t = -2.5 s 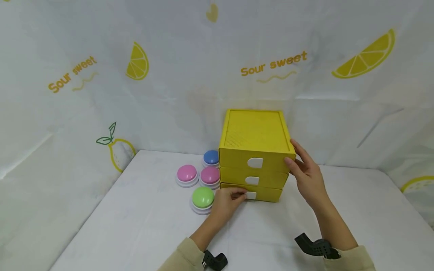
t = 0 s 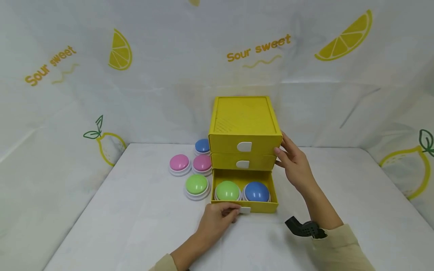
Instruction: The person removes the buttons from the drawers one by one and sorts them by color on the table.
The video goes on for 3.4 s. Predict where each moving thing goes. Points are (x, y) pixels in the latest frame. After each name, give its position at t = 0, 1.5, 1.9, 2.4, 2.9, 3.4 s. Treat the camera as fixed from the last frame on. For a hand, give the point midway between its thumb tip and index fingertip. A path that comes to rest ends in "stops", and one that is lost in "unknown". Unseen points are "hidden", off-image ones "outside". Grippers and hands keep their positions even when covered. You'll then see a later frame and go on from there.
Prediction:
left hand: (245, 211) (265, 187) (269, 189) stops

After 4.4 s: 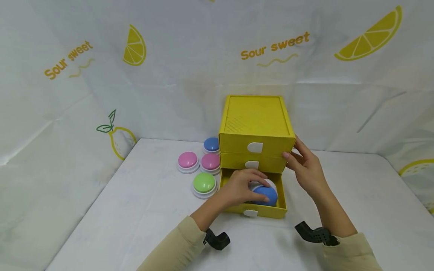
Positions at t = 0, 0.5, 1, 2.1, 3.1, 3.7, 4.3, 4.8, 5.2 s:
blue button with white base: (264, 193) (251, 188) (228, 179) (187, 142) (194, 144) stops
left hand: (274, 195) (259, 187) (231, 175) (185, 135) (192, 139) (190, 143) (192, 141) (217, 164) (234, 181)

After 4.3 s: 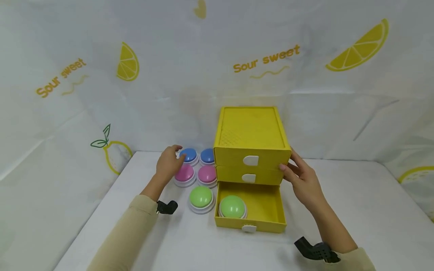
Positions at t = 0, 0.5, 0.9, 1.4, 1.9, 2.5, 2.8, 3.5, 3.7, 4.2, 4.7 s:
green button with white base: (233, 208) (233, 208) (233, 208) (233, 208) (234, 208) (237, 207) (238, 208) (239, 210) (239, 209) (235, 202) (212, 190)
left hand: (188, 152) (212, 175) (230, 193) (247, 202) (250, 210) (251, 205) (253, 206) (254, 213) (253, 212) (246, 202) (219, 185)

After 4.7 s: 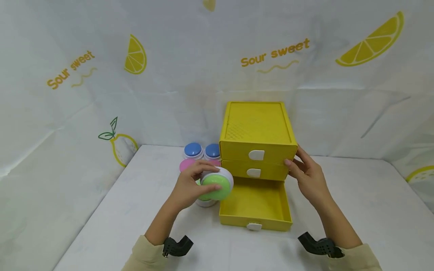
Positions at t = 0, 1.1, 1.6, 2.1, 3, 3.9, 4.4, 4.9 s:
green button with white base: (217, 184) (177, 182) (179, 188) stops
left hand: (224, 180) (180, 171) (184, 178) (187, 178) (187, 183) (188, 186) (197, 180) (233, 203)

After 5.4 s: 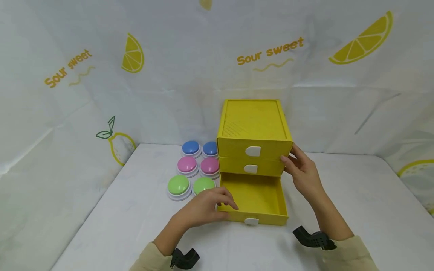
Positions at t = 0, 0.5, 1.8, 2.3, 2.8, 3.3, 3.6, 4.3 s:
yellow drawer with white pull tab: (253, 202) (252, 199) (252, 197) (252, 195) (251, 189) (251, 182) stops
left hand: (239, 215) (237, 204) (253, 213) (252, 207) (253, 194) (253, 184) stops

